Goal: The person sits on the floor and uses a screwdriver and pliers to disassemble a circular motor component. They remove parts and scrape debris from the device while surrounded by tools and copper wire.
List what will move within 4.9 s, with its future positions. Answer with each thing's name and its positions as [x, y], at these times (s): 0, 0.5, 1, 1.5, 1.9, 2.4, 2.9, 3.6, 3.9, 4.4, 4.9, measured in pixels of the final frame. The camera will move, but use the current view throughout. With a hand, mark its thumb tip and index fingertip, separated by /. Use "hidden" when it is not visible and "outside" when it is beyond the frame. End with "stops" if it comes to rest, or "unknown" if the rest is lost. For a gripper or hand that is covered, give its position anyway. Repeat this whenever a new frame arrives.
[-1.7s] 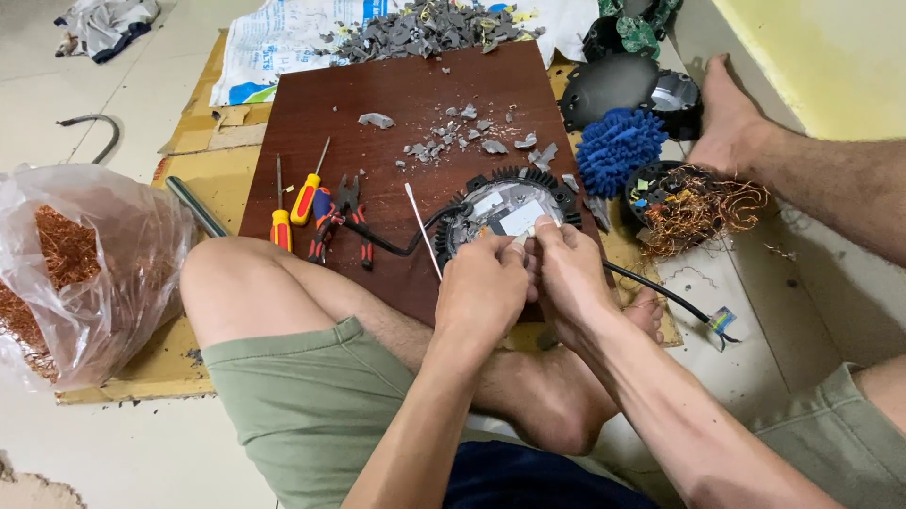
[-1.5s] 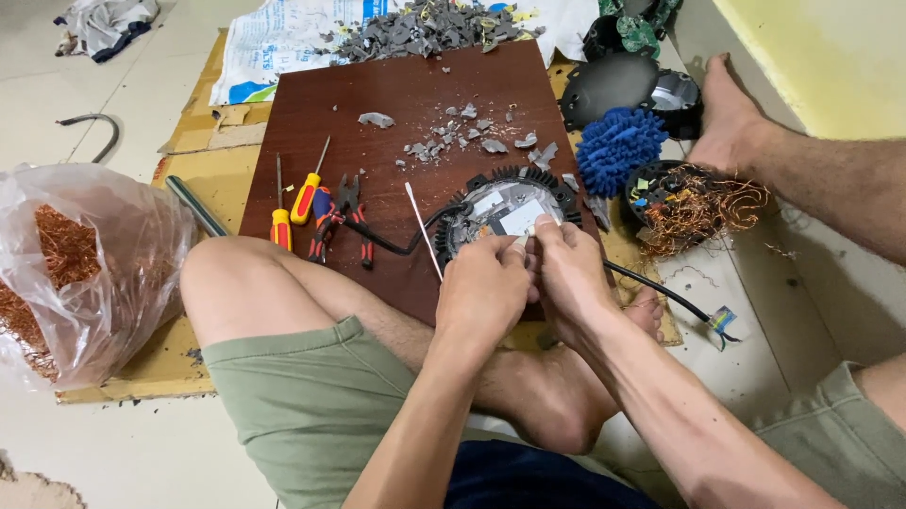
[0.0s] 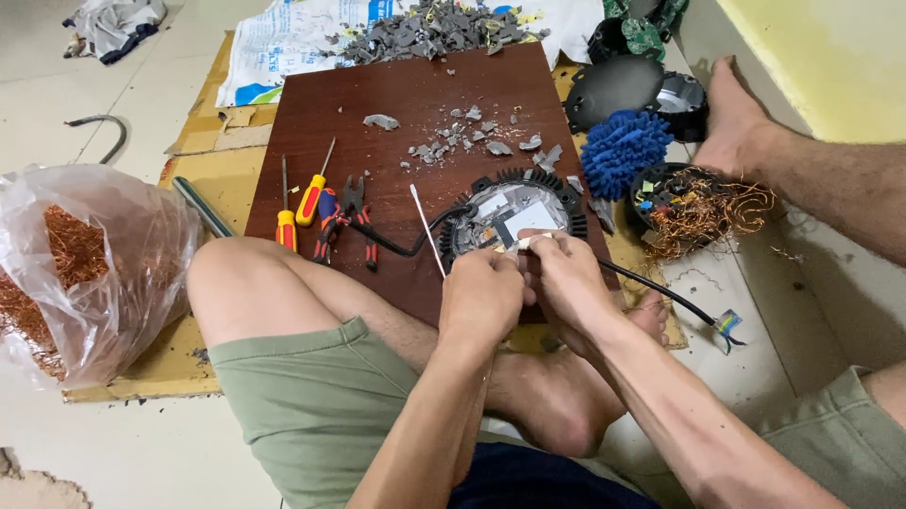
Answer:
round black finned motor housing with cables: [511, 226] [511, 226] [511, 226] [511, 226] [511, 226] [511, 226] [511, 226] [514, 240] [521, 233] [546, 225] [543, 229]
knife with wooden handle: [478, 353] [472, 347] [473, 345] [462, 339] [465, 287] [450, 339] [456, 346] [442, 347] [406, 323] [406, 247] [406, 247]
long flathead screwdriver with purple handle: [433, 247] [433, 247] [433, 247] [433, 247] [433, 247] [433, 247] [433, 247] [433, 247] [433, 247] [466, 262] [433, 288]
small cream-colored electrical component: [529, 242] [529, 240] [524, 239] [520, 235] [519, 241] [519, 243] [549, 236] [665, 201] stops
left hand: [510, 259]/[522, 271] [514, 256]/[523, 268] [500, 253]/[517, 269] [508, 252]/[499, 242] [489, 249]/[495, 260] [487, 250]/[491, 254] [498, 259]/[488, 274] [441, 285]/[472, 303] [428, 312]/[428, 307] [479, 288]/[452, 277] [454, 295]/[457, 274]
right hand: [535, 241]/[519, 238] [526, 244]/[515, 233] [523, 241]/[509, 227] [521, 234]/[506, 221] [522, 241]/[501, 230] [524, 245]/[503, 232] [561, 226]/[546, 241] [545, 209]/[581, 198] [558, 191]/[587, 190] [567, 177]/[595, 171] [570, 189]/[584, 179]

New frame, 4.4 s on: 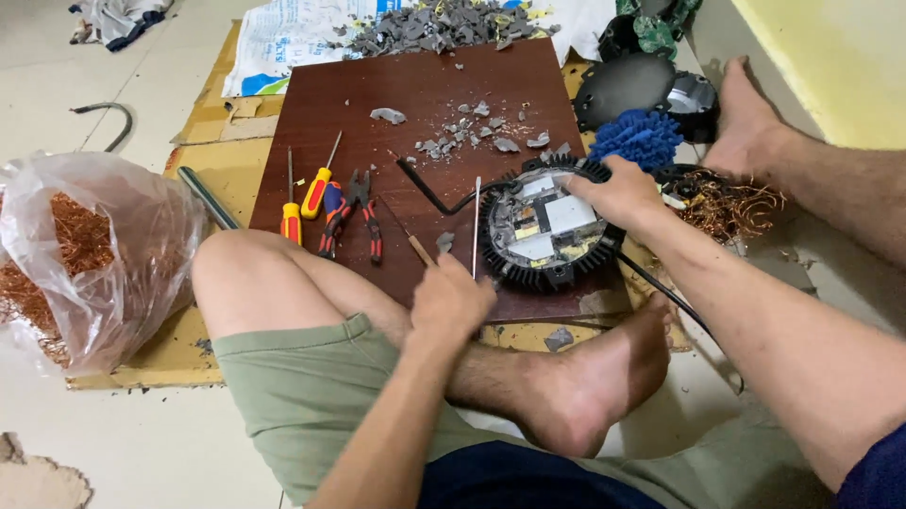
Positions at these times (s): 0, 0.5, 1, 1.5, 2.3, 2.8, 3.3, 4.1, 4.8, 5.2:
long flathead screwdriver with purple handle: [474, 262] [453, 295] [485, 291] [469, 287] [447, 281] [452, 274] [455, 292] [446, 270] [488, 235] [494, 259]
left hand: [482, 285]/[453, 274] [458, 293]/[460, 272] [473, 303]/[468, 294] [495, 273]/[497, 281] [480, 275]/[479, 273] [474, 275]/[457, 276] [488, 326]/[498, 309] [469, 284]/[460, 278] [468, 274]/[455, 269] [508, 258]/[505, 264]
right hand: [571, 174]/[599, 168] [574, 186]/[588, 176] [578, 185]/[594, 174] [584, 176]/[589, 167] [597, 190]/[611, 182] [566, 198]/[580, 180] [586, 183]/[612, 159] [588, 192]/[603, 183] [587, 188]/[599, 186] [585, 189]/[592, 181]

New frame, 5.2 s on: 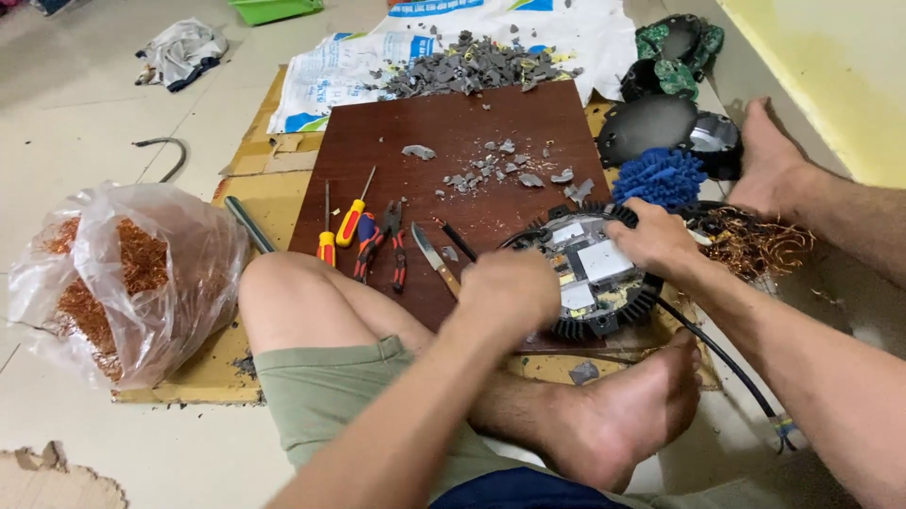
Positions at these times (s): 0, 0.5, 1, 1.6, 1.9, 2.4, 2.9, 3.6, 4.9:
long flathead screwdriver with purple handle: [526, 302] [535, 308] [534, 309] [533, 309] [527, 318] [515, 302] [506, 312] [502, 315] [509, 297]
left hand: [536, 291]/[533, 297] [532, 345]/[534, 339] [503, 319]/[504, 313] [534, 325]/[532, 306] [535, 320]/[528, 306] [516, 329]/[512, 304] [512, 318]/[511, 299] [513, 322]/[507, 302] [496, 330]/[506, 307]
right hand: [612, 226]/[619, 219] [619, 225]/[641, 198] [614, 224]/[635, 199] [623, 221]/[647, 201] [624, 221]/[648, 200] [583, 219]/[597, 199] [592, 207]/[607, 202] [597, 213]/[618, 205] [595, 211]/[619, 197]

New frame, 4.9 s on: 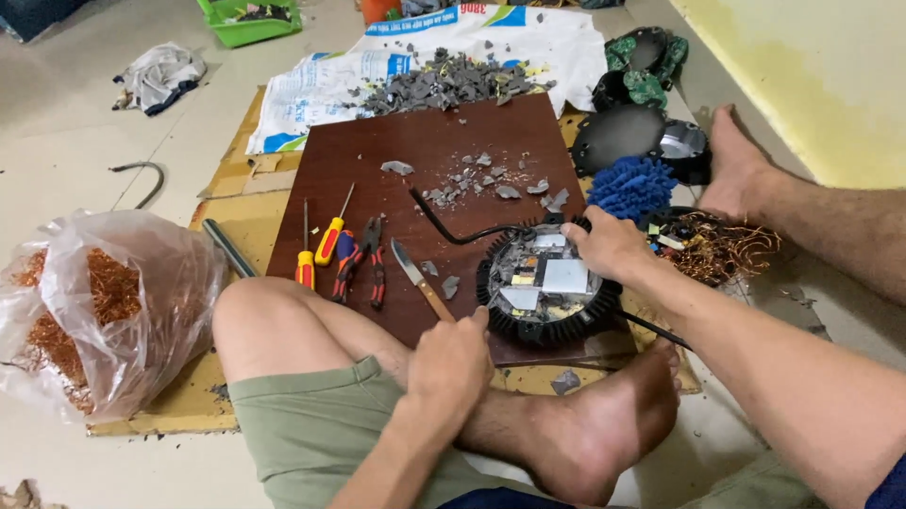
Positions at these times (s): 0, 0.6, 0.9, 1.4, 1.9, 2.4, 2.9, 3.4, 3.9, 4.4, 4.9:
round black finned motor housing with cables: [549, 281] [549, 279] [551, 283] [550, 285] [547, 298] [548, 297] [553, 295] [554, 295] [562, 306] [559, 294] [558, 297]
long flathead screwdriver with purple handle: [484, 311] [484, 316] [487, 313] [480, 309] [474, 331] [476, 350] [479, 336] [495, 331] [471, 334] [504, 325] [487, 326]
left hand: [472, 346]/[482, 322] [480, 344]/[482, 314] [484, 334]/[491, 322] [478, 335]/[477, 312] [460, 342]/[476, 329] [474, 361]/[483, 343] [476, 338]/[479, 329] [490, 352]/[476, 349] [466, 333]/[473, 330] [505, 344]/[511, 332] [484, 325]/[486, 314]
right hand: [566, 222]/[589, 207] [563, 224]/[583, 212] [568, 230]/[590, 224] [568, 228]/[590, 223] [552, 242]/[569, 230] [552, 238]/[564, 234] [551, 238]/[565, 231] [557, 238]/[577, 237] [563, 238]/[580, 229] [567, 239]/[590, 231] [571, 241]/[589, 233]

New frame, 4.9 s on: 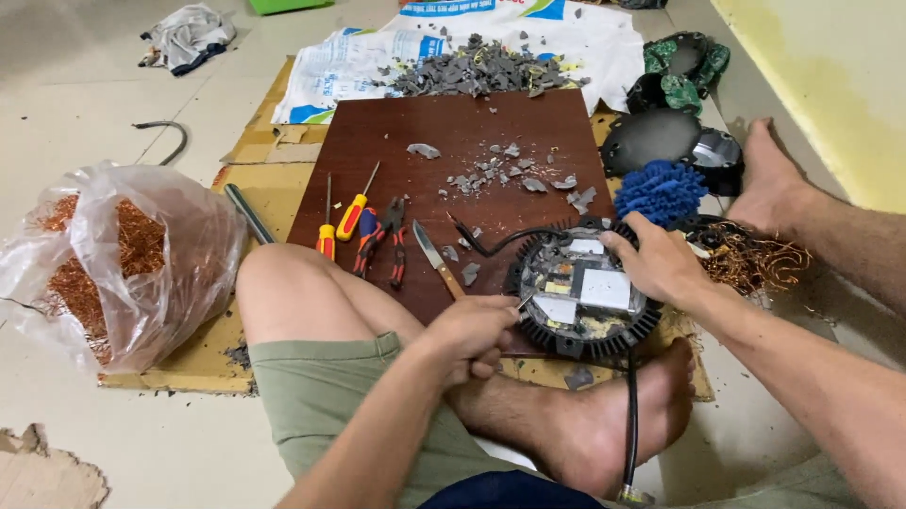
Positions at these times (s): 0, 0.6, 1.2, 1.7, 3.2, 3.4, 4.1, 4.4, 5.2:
round black finned motor housing with cables: [583, 290] [584, 281] [580, 277] [577, 286] [578, 285] [580, 283] [579, 277] [578, 269] [578, 267]
long flathead screwdriver with purple handle: [512, 312] [527, 302] [501, 274] [508, 299] [543, 323] [509, 316] [496, 276] [484, 279] [506, 296]
left hand: [511, 311]/[511, 300] [549, 319]/[551, 309] [515, 303]/[506, 279] [506, 301]/[514, 294] [534, 345]/[544, 334] [494, 330]/[503, 324] [469, 283]/[470, 289] [491, 287]/[473, 281] [500, 331]/[503, 322]
right hand: [604, 235]/[620, 229] [604, 237]/[625, 230] [612, 228]/[638, 226] [595, 236]/[613, 227] [604, 231]/[624, 220] [598, 231]/[616, 225] [597, 222]/[609, 219] [585, 216]/[595, 211] [592, 212]/[604, 206]

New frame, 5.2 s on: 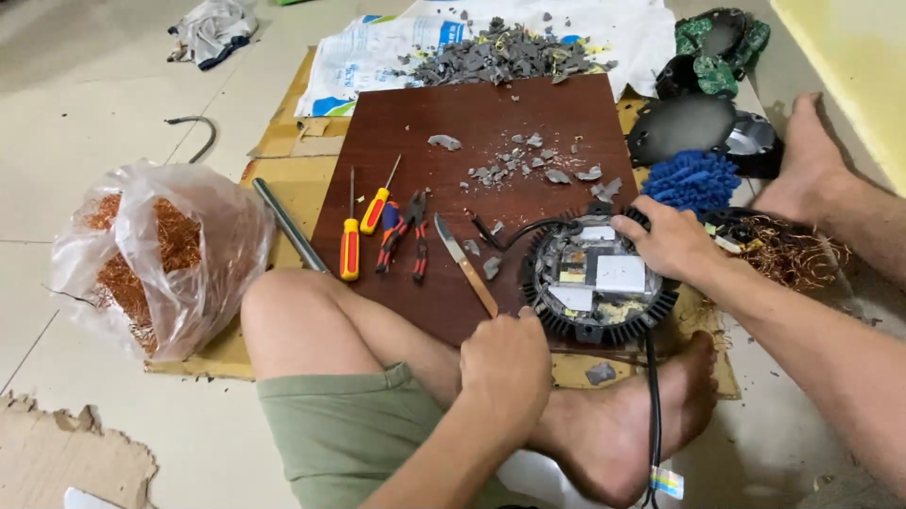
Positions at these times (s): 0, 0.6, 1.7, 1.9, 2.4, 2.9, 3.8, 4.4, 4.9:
round black finned motor housing with cables: [600, 277] [600, 298] [605, 298] [603, 299] [604, 297] [603, 303] [603, 292] [589, 281] [591, 280]
long flathead screwdriver with purple handle: [527, 311] [520, 320] [526, 323] [525, 326] [521, 333] [521, 327] [521, 316] [510, 314] [503, 310]
left hand: [521, 347]/[524, 336] [503, 326]/[485, 321] [509, 343]/[502, 332] [518, 344]/[508, 335] [510, 348]/[517, 335] [529, 308]/[520, 308] [511, 328]/[516, 318] [497, 325]/[493, 306] [494, 319]/[493, 317]
right hand: [615, 221]/[627, 213] [617, 240]/[628, 237] [624, 244]/[639, 241] [622, 239]/[633, 238] [624, 246]/[642, 240] [614, 250]/[628, 243] [631, 242]/[641, 234] [618, 231]/[640, 218] [617, 231]/[634, 214]

